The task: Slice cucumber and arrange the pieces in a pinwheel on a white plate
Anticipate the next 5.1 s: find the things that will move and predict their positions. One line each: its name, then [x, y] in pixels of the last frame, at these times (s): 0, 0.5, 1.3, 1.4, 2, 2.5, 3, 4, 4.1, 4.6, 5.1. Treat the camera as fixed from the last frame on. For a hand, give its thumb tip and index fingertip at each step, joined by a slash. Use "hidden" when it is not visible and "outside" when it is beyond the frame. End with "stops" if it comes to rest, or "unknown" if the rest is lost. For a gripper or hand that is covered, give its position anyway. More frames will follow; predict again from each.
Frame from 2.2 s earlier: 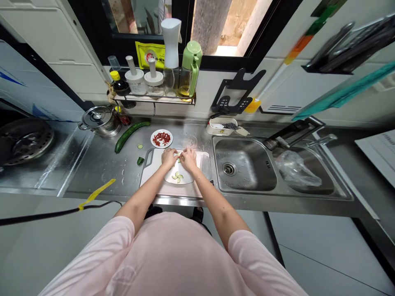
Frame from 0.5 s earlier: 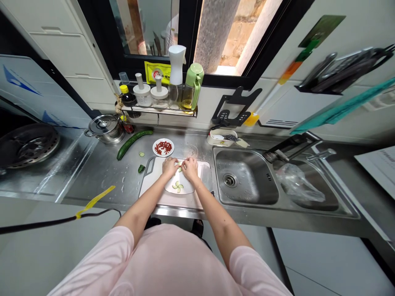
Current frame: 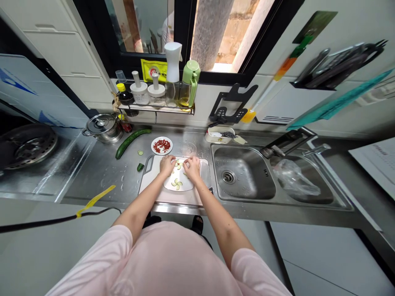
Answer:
small red chili slice: hidden hidden hidden hidden hidden [163, 145] [168, 143] [182, 156] [184, 157] [186, 158] [187, 159]
left hand: [175, 161]/[175, 159] [165, 159]/[165, 158] [161, 148]/[162, 148] [161, 148]/[162, 148] [164, 147]/[164, 147] [164, 145]/[164, 146] [168, 141]/[168, 142] [182, 158]/[179, 153] [183, 159]/[180, 153] [186, 162]/[185, 157] [185, 165]/[184, 158]
right hand: [185, 163]/[184, 164] [191, 179]/[190, 180] [197, 183]/[195, 184] [197, 183]/[196, 184] [198, 184]/[197, 184] [198, 184]/[198, 185] [195, 183]/[194, 184] [187, 157]/[186, 158] [187, 158]/[186, 158] [186, 162]/[186, 161] [189, 163]/[188, 164]

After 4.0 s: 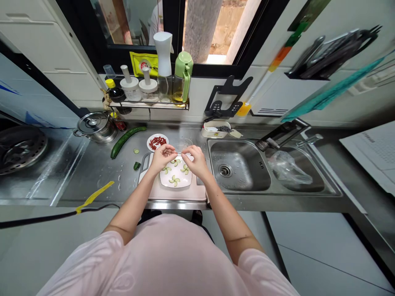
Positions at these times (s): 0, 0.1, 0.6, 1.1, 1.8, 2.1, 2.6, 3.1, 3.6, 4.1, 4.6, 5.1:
small red chili slice: [178, 153] [179, 154] [182, 155] [183, 156] [186, 168] stops
left hand: [178, 155]/[174, 150] [178, 156]/[176, 151] [182, 160]/[181, 154] [181, 162]/[181, 155] [180, 169]/[182, 167] [182, 169]/[183, 167] stops
right hand: [183, 154]/[182, 155] [183, 155]/[182, 155] [182, 159]/[182, 158] [185, 159]/[184, 161] [189, 167]/[188, 168] [188, 169]/[188, 170] [188, 169]/[188, 171] [188, 169]/[188, 170] [188, 169]/[188, 170] [188, 169]/[189, 169] stops

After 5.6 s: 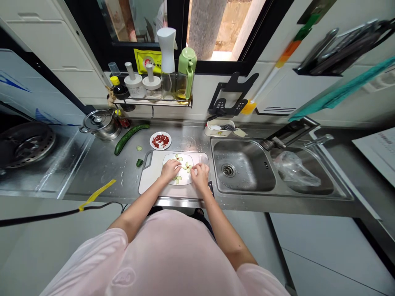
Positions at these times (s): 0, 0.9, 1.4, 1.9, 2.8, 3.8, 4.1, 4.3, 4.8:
small red chili slice: hidden hidden hidden hidden [160, 140] [160, 139] [164, 143] [168, 143] [174, 149]
left hand: [181, 167]/[181, 165] [158, 152]/[159, 151] [157, 141]/[158, 141] [159, 141]/[159, 141] [161, 141]/[160, 140] [162, 142]/[161, 139] [166, 144]/[165, 140] [168, 146]/[168, 142] [173, 153]/[174, 148]
right hand: [193, 170]/[192, 170] [193, 180]/[192, 181] [193, 179]/[192, 179] [195, 179]/[194, 179] [194, 180]/[192, 180] [192, 181]/[191, 182] [189, 177]/[188, 177] [188, 169]/[186, 170] [181, 154]/[178, 155]

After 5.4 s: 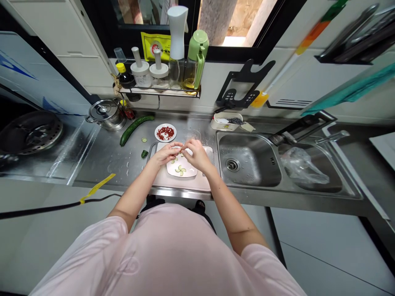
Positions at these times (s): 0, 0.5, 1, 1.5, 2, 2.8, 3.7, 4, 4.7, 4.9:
small red chili slice: [183, 147] [182, 152] [182, 155] [183, 159] [182, 168] stops
left hand: [181, 150]/[182, 146] [181, 153]/[182, 155] [182, 156]/[182, 157] [182, 161]/[182, 160] [179, 166]/[178, 163] [179, 169]/[179, 167] stops
right hand: [183, 151]/[181, 151] [184, 153]/[184, 155] [183, 156]/[183, 157] [185, 160]/[184, 161] [184, 168]/[183, 169] [182, 170]/[183, 171] [183, 169]/[183, 169] [183, 169]/[183, 169] [184, 168]/[184, 169] [187, 170]/[186, 170]

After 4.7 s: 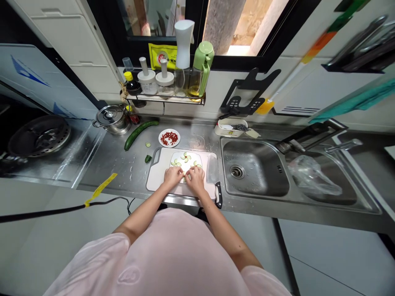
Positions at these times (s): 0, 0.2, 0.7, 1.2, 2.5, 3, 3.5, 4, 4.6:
small red chili slice: hidden hidden hidden hidden hidden hidden [168, 140] [174, 143] [182, 154]
left hand: [183, 174]/[182, 173] [181, 173]/[181, 172] [176, 175]/[176, 172] [172, 171]/[173, 169] [168, 143]/[168, 143] [170, 142]/[168, 142] [169, 144]/[167, 142] [175, 142]/[175, 143] [184, 155]/[183, 156]
right hand: [187, 175]/[187, 175] [190, 176]/[190, 177] [200, 184]/[200, 184] [196, 181]/[196, 181] [193, 173]/[193, 173] [195, 173]/[194, 173] [195, 173]/[194, 173] [193, 172]/[192, 172] [192, 165]/[190, 163]

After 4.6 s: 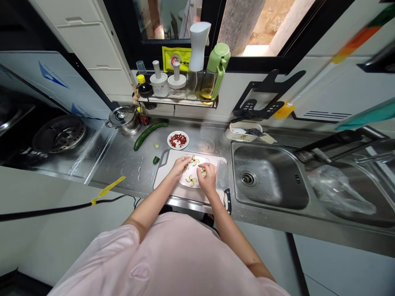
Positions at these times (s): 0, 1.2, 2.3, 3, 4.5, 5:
small red chili slice: [191, 158] [188, 159] [187, 161] [186, 167] stops
left hand: [193, 159]/[192, 160] [188, 161]/[187, 161] [185, 162]/[185, 162] [176, 162]/[175, 159] [181, 166]/[179, 158] [181, 166]/[179, 158]
right hand: [200, 170]/[199, 167] [189, 163]/[188, 163] [190, 163]/[189, 165] [188, 167]/[187, 168] stops

